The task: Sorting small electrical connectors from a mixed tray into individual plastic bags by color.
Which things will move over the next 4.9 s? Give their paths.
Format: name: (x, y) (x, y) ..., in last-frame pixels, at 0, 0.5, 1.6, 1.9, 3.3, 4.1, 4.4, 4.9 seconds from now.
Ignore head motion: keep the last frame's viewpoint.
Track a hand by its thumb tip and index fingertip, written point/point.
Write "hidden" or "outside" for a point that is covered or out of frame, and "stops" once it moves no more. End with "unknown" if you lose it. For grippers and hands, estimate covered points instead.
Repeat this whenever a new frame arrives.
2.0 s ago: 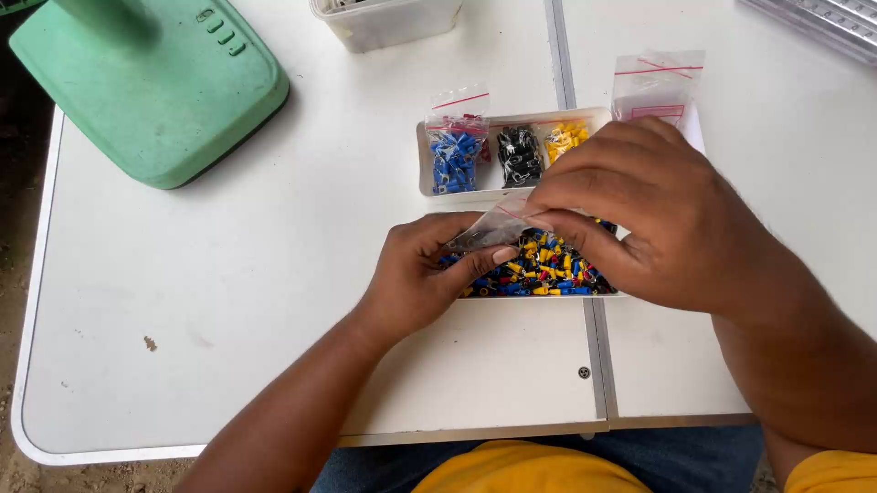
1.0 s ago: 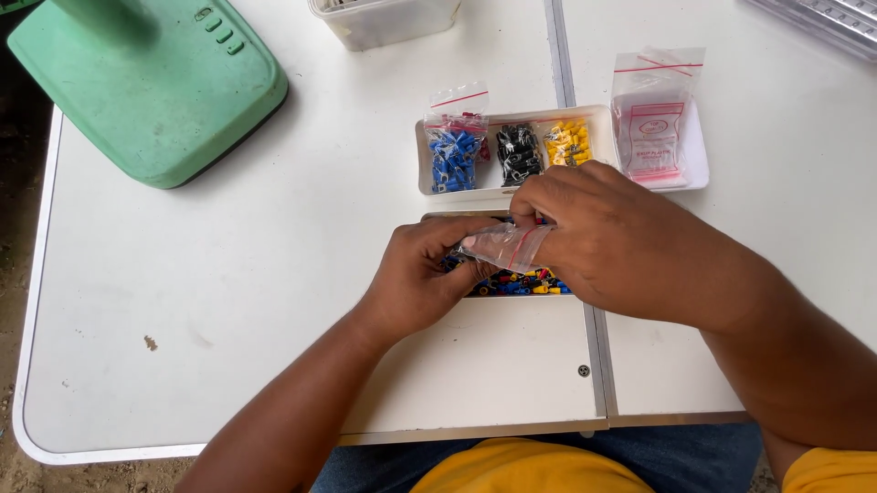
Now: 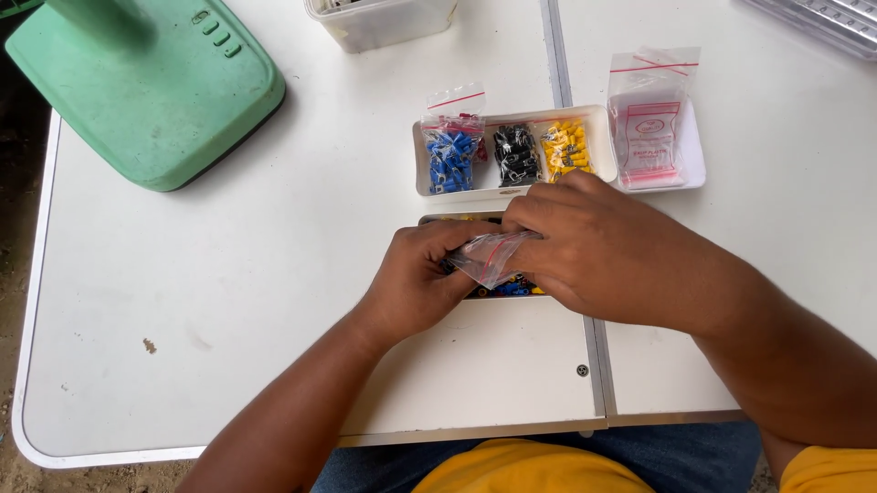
small clear zip bag with black connectors: (486, 257) (486, 258) (504, 231) (487, 219) (515, 258) (502, 249) (514, 250) (501, 247)
black ring connector: hidden hidden hidden hidden hidden (534, 240) (565, 198) (516, 239)
left hand: (483, 261)/(506, 233) (489, 264)/(508, 234) (481, 233)/(479, 223) (465, 220)/(466, 210) (488, 257)/(499, 252) (483, 249)/(484, 235) (497, 261)/(496, 234) (494, 255)/(490, 230)
right hand: (528, 256)/(512, 265) (528, 251)/(521, 265) (595, 202)/(582, 175) (544, 229)/(541, 226) (525, 247)/(506, 227) (544, 248)/(531, 236) (580, 208)/(567, 196) (529, 254)/(511, 232)

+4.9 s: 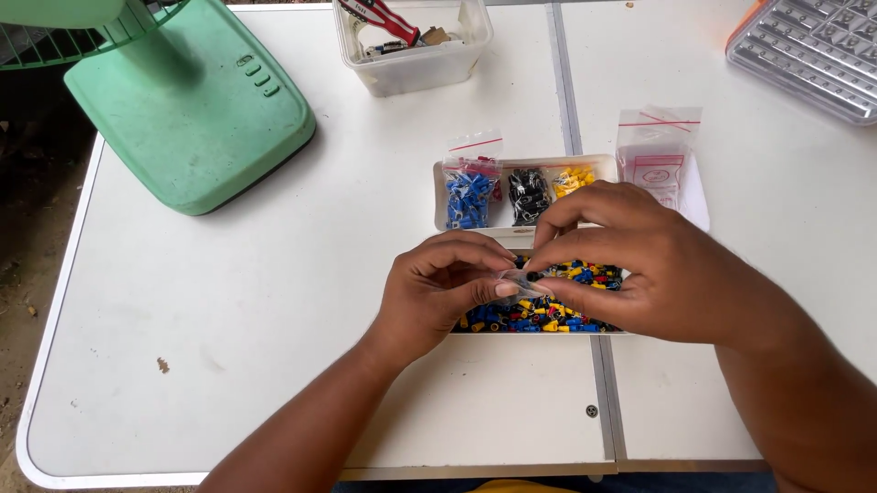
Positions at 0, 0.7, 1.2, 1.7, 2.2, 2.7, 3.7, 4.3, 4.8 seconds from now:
small clear zip bag with black connectors: (515, 283) (513, 282) (518, 280) (512, 283) (513, 284) (530, 280) (494, 273) (492, 275) (519, 301)
left hand: (509, 291)/(506, 267) (507, 285)/(503, 265) (500, 281)/(498, 261) (503, 284)/(501, 265) (505, 288)/(506, 269) (507, 291)/(508, 267) (506, 282)/(500, 269) (503, 286)/(495, 269) (518, 303)/(528, 288)
right hand: (544, 291)/(527, 270) (540, 287)/(521, 264) (551, 290)/(531, 268) (525, 300)/(520, 290) (515, 297)/(533, 304) (546, 294)/(535, 286) (566, 299)/(566, 300) (550, 290)/(536, 283) (538, 269)/(527, 262)

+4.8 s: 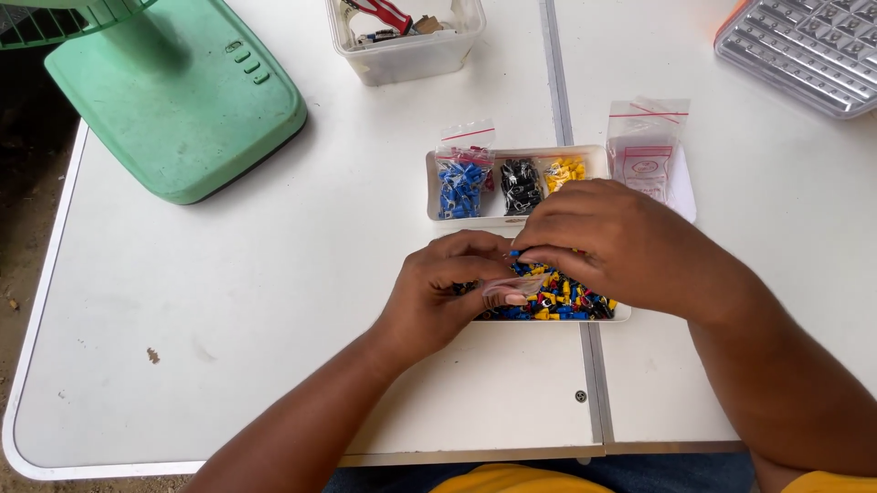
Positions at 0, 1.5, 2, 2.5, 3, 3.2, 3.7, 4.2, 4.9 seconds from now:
small clear zip bag with black connectors: (513, 288) (511, 293) (510, 294) (507, 292) (505, 286) (503, 284) (507, 265) (496, 247) (498, 256)
black ring connector: hidden (526, 280) (514, 281) (506, 281) (499, 284) (497, 284) hidden hidden hidden
left hand: (511, 289)/(521, 275) (523, 304)/(519, 292) (519, 303)/(513, 292) (518, 302)/(513, 288) (511, 297)/(507, 280) (512, 300)/(508, 281) (511, 279)/(517, 254) (488, 251)/(489, 245) (492, 258)/(490, 253)
right hand: (531, 256)/(520, 249) (545, 295)/(532, 274) (531, 290)/(517, 271) (522, 291)/(515, 276) (531, 296)/(507, 278) (534, 292)/(516, 285) (538, 275)/(539, 263) (572, 231)/(568, 229) (552, 252)/(536, 249)

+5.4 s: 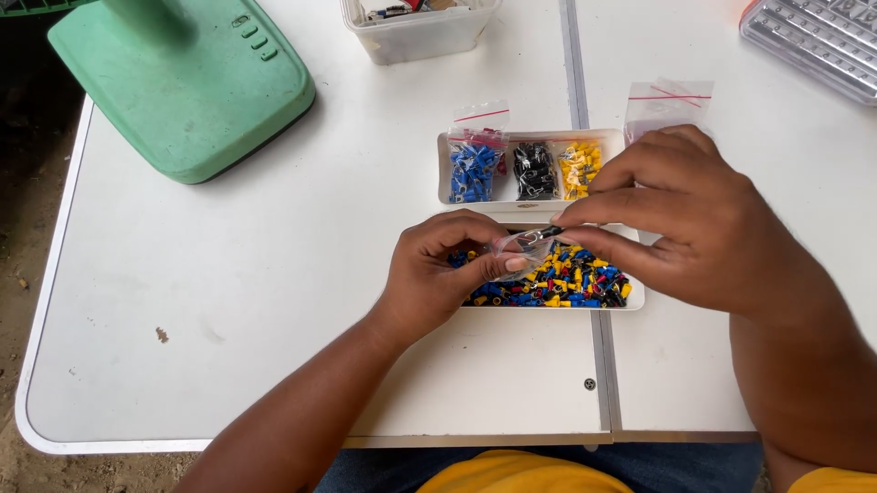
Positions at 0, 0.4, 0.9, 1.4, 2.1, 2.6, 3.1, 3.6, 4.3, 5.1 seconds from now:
small clear zip bag with black connectors: (521, 253) (511, 259) (508, 252) (516, 254) (510, 252) (501, 247) (497, 250) (508, 264) (503, 264) (509, 240)
black ring connector: (545, 233) (514, 249) hidden hidden hidden hidden hidden hidden hidden hidden
black ring connector: hidden hidden hidden hidden hidden hidden hidden (521, 254) (496, 252) hidden
left hand: (518, 264)/(509, 249) (517, 266)/(510, 248) (508, 256)/(502, 243) (517, 267)/(522, 242) (521, 265)/(530, 238) (509, 258)/(498, 244) (506, 260)/(498, 238) (521, 275)/(512, 255) (503, 262)/(503, 246) (519, 263)/(521, 233)
right hand: (570, 232)/(565, 216) (540, 223)/(532, 249) (547, 265)/(541, 232) (542, 269)/(547, 259) (537, 252)/(542, 246) (563, 249)/(542, 236) (526, 272)/(526, 259) (544, 257)/(531, 249) (521, 278)/(511, 258) (541, 238)/(539, 242)

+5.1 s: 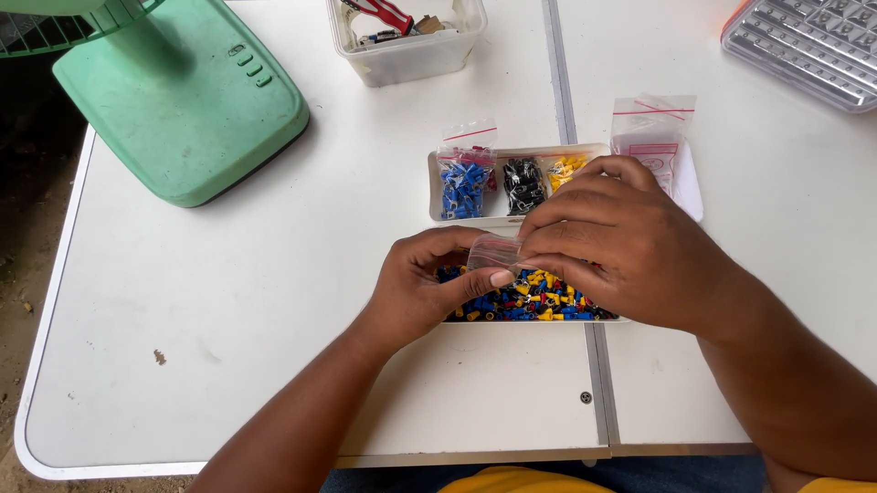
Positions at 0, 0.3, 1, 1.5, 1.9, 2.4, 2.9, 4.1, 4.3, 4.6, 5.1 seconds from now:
left hand: (507, 278)/(509, 248) (509, 279)/(517, 256) (501, 269)/(515, 254) (493, 264)/(491, 245) (493, 262)/(492, 245) (499, 267)/(493, 250) (506, 273)/(503, 258) (499, 270)/(502, 250) (495, 265)/(505, 243) (501, 267)/(505, 238) (501, 276)/(496, 249)
right hand: (527, 254)/(525, 257) (542, 243)/(547, 245) (513, 261)/(517, 262) (532, 262)/(533, 265) (525, 265)/(529, 261) (540, 258)/(536, 247) (557, 258)/(552, 251) (518, 264)/(512, 255) (526, 257)/(517, 255) (532, 240)/(529, 233) (532, 237)/(532, 229)

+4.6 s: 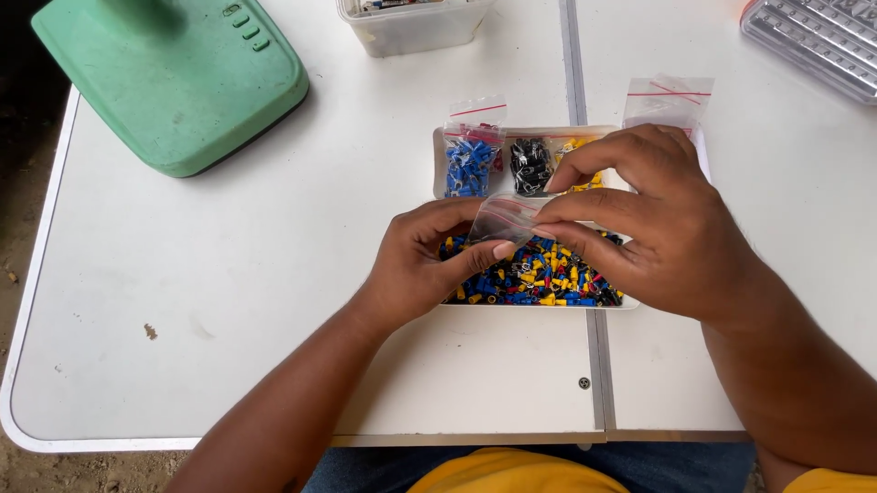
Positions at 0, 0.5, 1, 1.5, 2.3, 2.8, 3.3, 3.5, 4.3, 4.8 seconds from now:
small clear zip bag with black connectors: (504, 223) (509, 228) (473, 197) (467, 191) (490, 223) (498, 250) (493, 248) (491, 245) (511, 239) (513, 235)
black ring connector: hidden hidden hidden hidden (557, 202) (507, 237) (503, 240) hidden hidden hidden
left hand: (509, 249)/(515, 220) (508, 259)/(504, 231) (483, 226)/(484, 202) (476, 209)/(486, 191) (501, 236)/(506, 225) (519, 260)/(510, 251) (503, 253)/(507, 238) (507, 260)/(509, 240) (502, 244)/(513, 224) (511, 257)/(510, 227)
right hand: (544, 222)/(542, 214) (545, 218)/(546, 210) (566, 210)/(567, 199) (520, 228)/(515, 234) (561, 218)/(564, 191) (512, 247)/(509, 227) (513, 251)/(509, 231) (509, 253)/(508, 238) (548, 213)/(521, 222) (539, 215)/(528, 211)

